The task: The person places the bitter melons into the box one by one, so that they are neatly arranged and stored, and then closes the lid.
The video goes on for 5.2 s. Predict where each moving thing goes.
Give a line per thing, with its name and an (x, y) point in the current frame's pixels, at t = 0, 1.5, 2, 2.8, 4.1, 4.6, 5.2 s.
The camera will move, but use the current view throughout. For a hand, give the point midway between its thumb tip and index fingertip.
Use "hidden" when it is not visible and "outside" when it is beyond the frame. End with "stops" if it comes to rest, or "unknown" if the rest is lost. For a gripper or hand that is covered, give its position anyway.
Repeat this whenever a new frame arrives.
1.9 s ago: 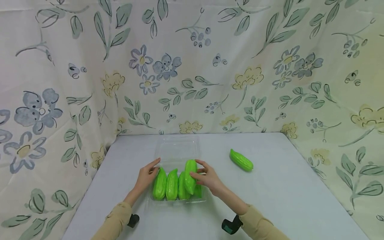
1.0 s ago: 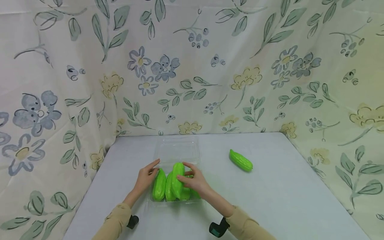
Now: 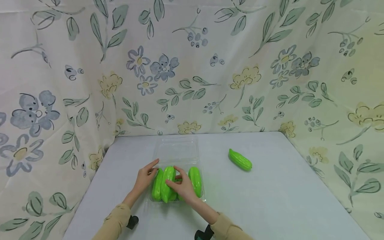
right hand: (169, 175) (163, 177) (163, 178) (164, 177) (183, 164) (206, 158) (234, 152)

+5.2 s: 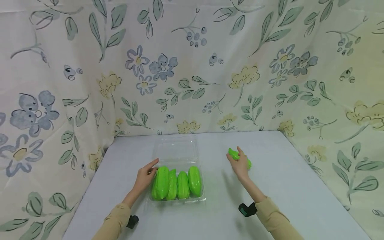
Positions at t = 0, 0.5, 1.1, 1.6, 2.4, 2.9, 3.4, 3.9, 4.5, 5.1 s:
green bitter melon: (239, 159) (239, 159) (239, 159) (238, 159) (238, 159) (237, 158) (230, 153) (223, 152) (213, 153) (202, 162)
right hand: (234, 151) (251, 152) (251, 161) (250, 162) (249, 162) (247, 161) (241, 154) (235, 151) (224, 150) (211, 155)

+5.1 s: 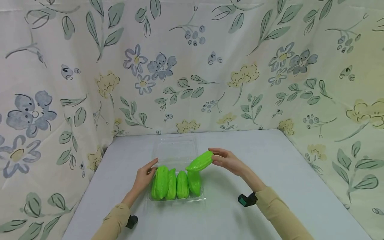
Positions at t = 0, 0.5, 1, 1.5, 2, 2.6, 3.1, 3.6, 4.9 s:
green bitter melon: (201, 162) (193, 172) (191, 178) (187, 180) stops
left hand: (155, 164) (155, 164) (155, 164) (155, 165) (155, 164) (155, 164) (155, 164) (156, 164) (151, 157)
right hand: (210, 155) (201, 162) (195, 164) (187, 165) (184, 166) (185, 166) (186, 166) (191, 162) (200, 156)

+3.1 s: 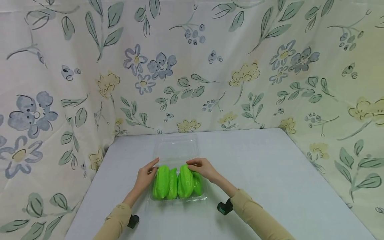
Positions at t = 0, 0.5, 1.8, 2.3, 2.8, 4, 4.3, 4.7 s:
green bitter melon: (163, 181) (163, 181) (163, 181) (162, 183) (168, 179) (168, 179) (171, 177) (174, 168)
green bitter melon: (187, 181) (186, 181) (186, 181) (187, 182) (192, 179) (192, 180) (194, 175) (196, 167)
clear plastic clamshell box: (178, 173) (178, 173) (177, 173) (177, 174) (183, 172) (182, 179) (184, 176) (187, 168)
left hand: (156, 164) (157, 164) (151, 156) (153, 157) (157, 156) (151, 196) (156, 194) (160, 186)
right hand: (187, 166) (192, 162) (201, 156) (203, 155) (209, 149) (205, 169) (207, 163) (211, 167)

